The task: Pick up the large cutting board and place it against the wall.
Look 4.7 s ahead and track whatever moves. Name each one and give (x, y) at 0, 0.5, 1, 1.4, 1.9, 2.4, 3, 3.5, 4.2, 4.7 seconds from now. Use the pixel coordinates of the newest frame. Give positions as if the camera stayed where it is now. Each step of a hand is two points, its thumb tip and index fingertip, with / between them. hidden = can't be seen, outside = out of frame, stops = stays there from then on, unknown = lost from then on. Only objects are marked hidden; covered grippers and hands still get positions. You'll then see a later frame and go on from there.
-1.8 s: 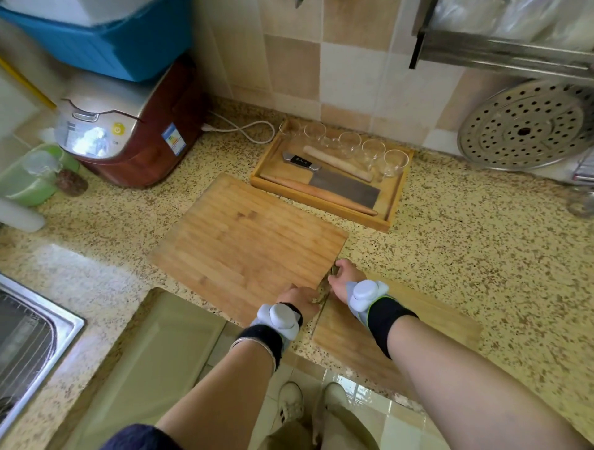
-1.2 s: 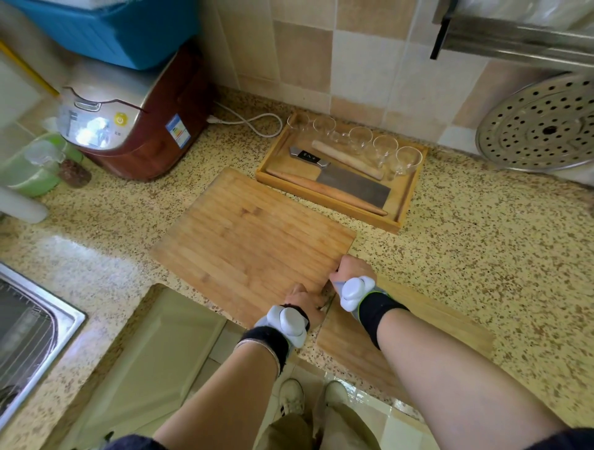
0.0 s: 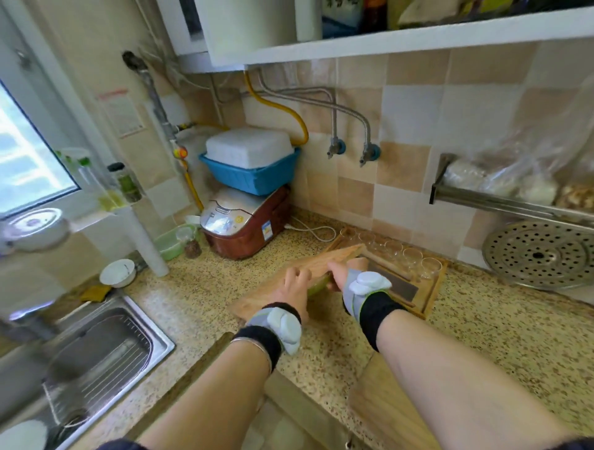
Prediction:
large wooden cutting board with metal handle: (283, 283) (294, 267) (282, 286) (269, 285) (265, 276) (258, 274) (259, 266) (242, 294) (133, 378) outside
left hand: (299, 310)/(307, 280) (272, 268)/(269, 264) (264, 250)/(258, 252) (244, 251)/(240, 242) (247, 289)/(238, 285) (238, 294)/(226, 281) (221, 276)/(207, 272) (193, 291)/(181, 291) (29, 412)/(18, 429) outside
right hand: (326, 267)/(331, 279) (312, 215)/(315, 233) (284, 203)/(290, 209) (264, 206)/(269, 208) (272, 231)/(277, 236) (283, 234)/(289, 239) (302, 220)/(299, 232) (283, 233)/(285, 247) (156, 280)/(164, 296) outside

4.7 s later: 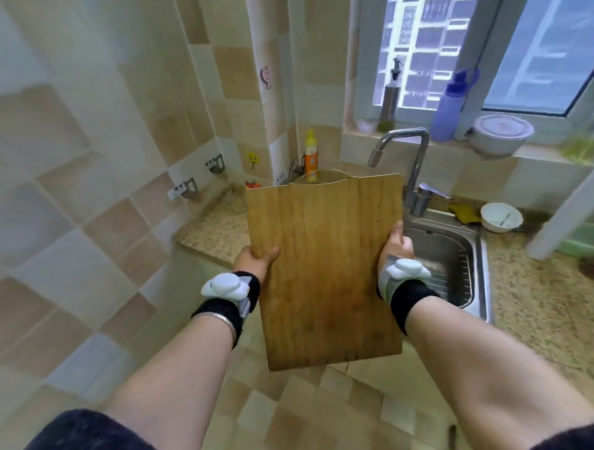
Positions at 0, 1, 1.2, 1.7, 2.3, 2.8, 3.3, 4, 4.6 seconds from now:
large wooden cutting board with metal handle: (327, 275) (224, 223) (217, 215) (194, 175) (170, 125) (167, 116) (175, 117) (185, 130) (183, 129)
left hand: (278, 244)/(263, 247) (168, 205)/(152, 216) (165, 195)/(149, 207) (147, 157)/(131, 168) (122, 115)/(102, 126) (129, 117)/(119, 132) (140, 121)/(126, 126) (154, 129)/(142, 132) (153, 127)/(143, 135)
right hand: (403, 221)/(390, 237) (265, 158)/(267, 175) (257, 153)/(261, 170) (235, 126)/(237, 136) (217, 76)/(216, 86) (210, 70)/(209, 78) (209, 72)/(211, 79) (216, 87)/(216, 96) (197, 92)/(210, 97)

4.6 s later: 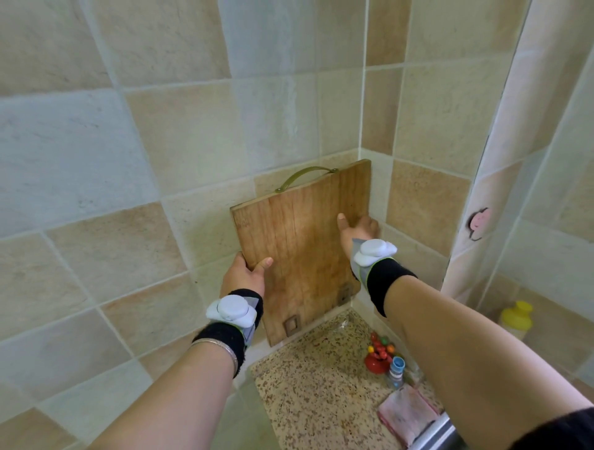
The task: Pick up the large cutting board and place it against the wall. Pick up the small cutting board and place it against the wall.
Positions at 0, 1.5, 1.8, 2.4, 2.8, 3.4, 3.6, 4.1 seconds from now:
left hand: (267, 254)/(253, 257) (251, 274)/(240, 296) (246, 303)/(234, 326) (279, 352)/(265, 388) (289, 411)/(272, 429) outside unknown
right hand: (343, 214)/(361, 217) (313, 251)/(332, 243) (312, 283)/(328, 278) (372, 347)/(377, 357) outside unknown

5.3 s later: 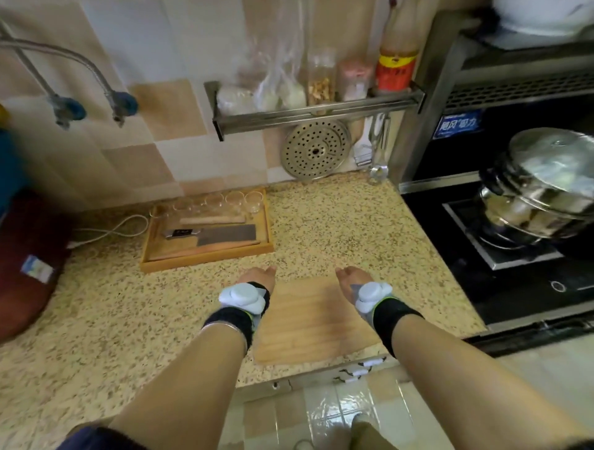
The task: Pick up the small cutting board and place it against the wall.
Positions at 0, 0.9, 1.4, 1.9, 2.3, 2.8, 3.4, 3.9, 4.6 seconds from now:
small wooden cutting board with hanging hole: (311, 320) (311, 320) (312, 323) (314, 320) (312, 298) (271, 299) (231, 307) (224, 318) (122, 433)
left hand: (272, 266)/(265, 288) (313, 288)/(307, 308) (311, 302)/(308, 305) (312, 296)/(308, 302) (302, 283)/(304, 290) (267, 272)/(266, 276) (220, 298)/(218, 279) (198, 323)/(161, 321) outside
right hand: (345, 277)/(348, 274) (370, 290)/(376, 288) (358, 304)/(367, 292) (359, 299)/(368, 284) (340, 270)/(342, 271) (274, 262)/(280, 264) (189, 254)/(210, 233) (185, 252)/(206, 243) (11, 405)/(47, 379)

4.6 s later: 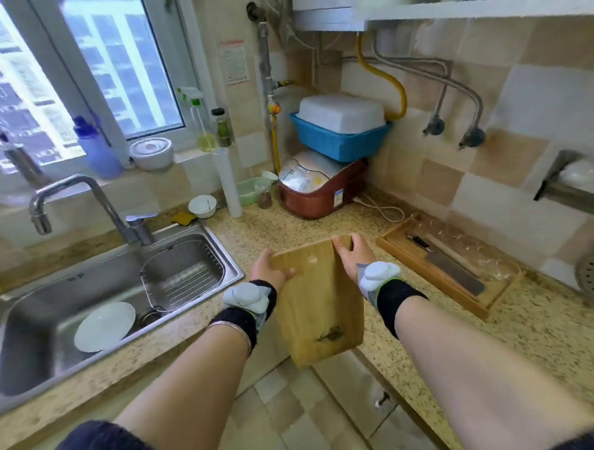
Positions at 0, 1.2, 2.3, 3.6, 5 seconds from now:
small wooden cutting board with hanging hole: (320, 300) (67, 358) outside outside outside
left hand: (296, 268)/(274, 252) outside outside outside outside
right hand: (335, 235)/(341, 240) (18, 288)/(37, 289) outside outside outside

